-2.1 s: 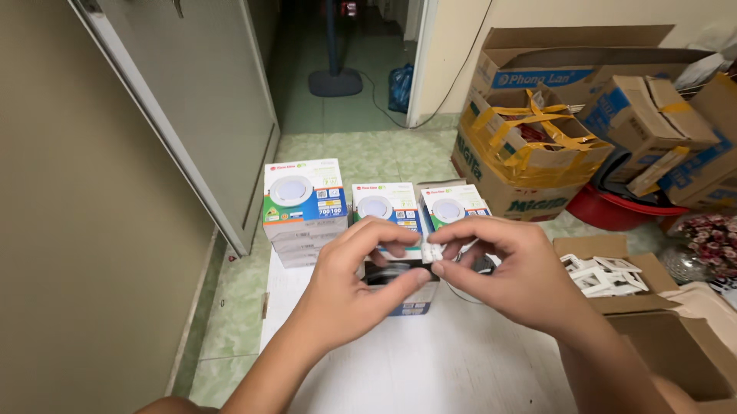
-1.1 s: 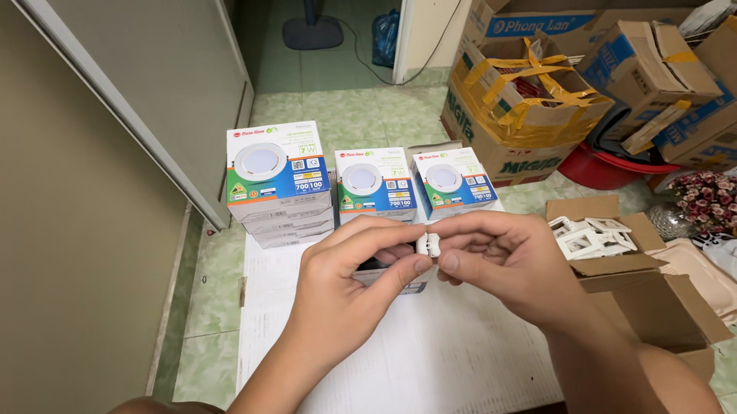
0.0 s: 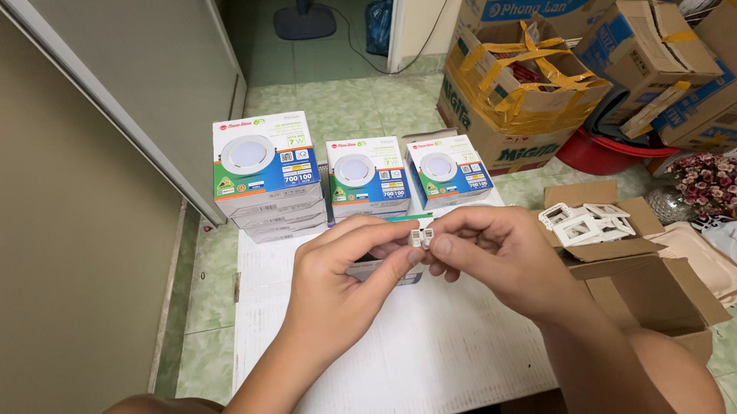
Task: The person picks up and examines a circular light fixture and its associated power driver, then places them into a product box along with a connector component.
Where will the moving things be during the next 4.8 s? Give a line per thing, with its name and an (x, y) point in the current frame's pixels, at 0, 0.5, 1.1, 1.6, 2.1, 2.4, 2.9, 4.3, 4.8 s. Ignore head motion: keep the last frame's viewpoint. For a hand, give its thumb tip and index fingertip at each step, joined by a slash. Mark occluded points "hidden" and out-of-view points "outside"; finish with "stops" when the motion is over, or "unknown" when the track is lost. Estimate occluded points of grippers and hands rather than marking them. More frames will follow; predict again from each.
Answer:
left hand: (417, 252)/(418, 226) (426, 257)/(419, 215) (419, 254)/(418, 218) (417, 248)/(414, 236) (418, 252)/(418, 228) (419, 255)/(417, 223) (419, 251)/(418, 219) (411, 247)/(403, 227) (412, 251)/(402, 230)
right hand: (435, 241)/(425, 244) (434, 248)/(427, 232) (434, 244)/(424, 241) (430, 252)/(426, 233) (436, 244)/(426, 237) (434, 250)/(428, 234) (427, 261)/(423, 221) (419, 256)/(418, 224) (415, 260)/(420, 227)

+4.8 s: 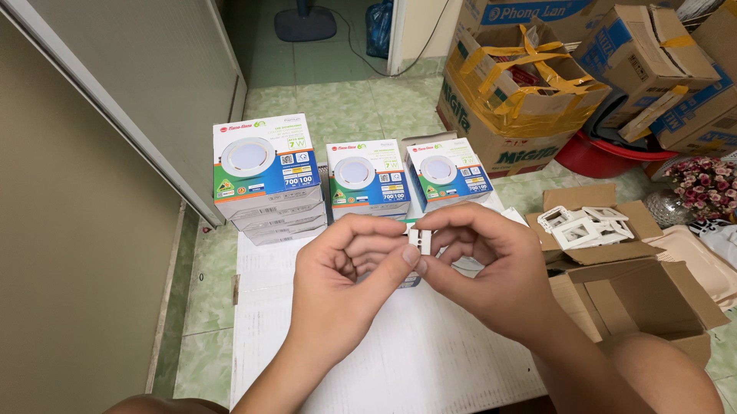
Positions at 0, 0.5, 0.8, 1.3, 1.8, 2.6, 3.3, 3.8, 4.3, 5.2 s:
blue, green and white downlight box: (380, 268) (380, 268) (380, 268) (380, 268) (380, 268) (380, 261) (373, 259) (375, 264) (378, 263) (394, 255)
left hand: (412, 253)/(402, 233) (410, 253)/(407, 237) (422, 261)/(408, 235) (416, 255)/(404, 238) (412, 256)/(405, 234) (356, 242)/(368, 231) (345, 251)/(366, 216) (353, 252)/(380, 230) (356, 257)/(379, 239) (339, 235)/(346, 220)
right hand: (415, 262)/(420, 230) (417, 263)/(423, 230) (415, 262)/(418, 233) (415, 264)/(422, 233) (412, 264)/(415, 233) (428, 268)/(414, 251) (420, 247)/(429, 217) (415, 253)/(398, 229) (422, 249)/(400, 236) (428, 270)/(418, 245)

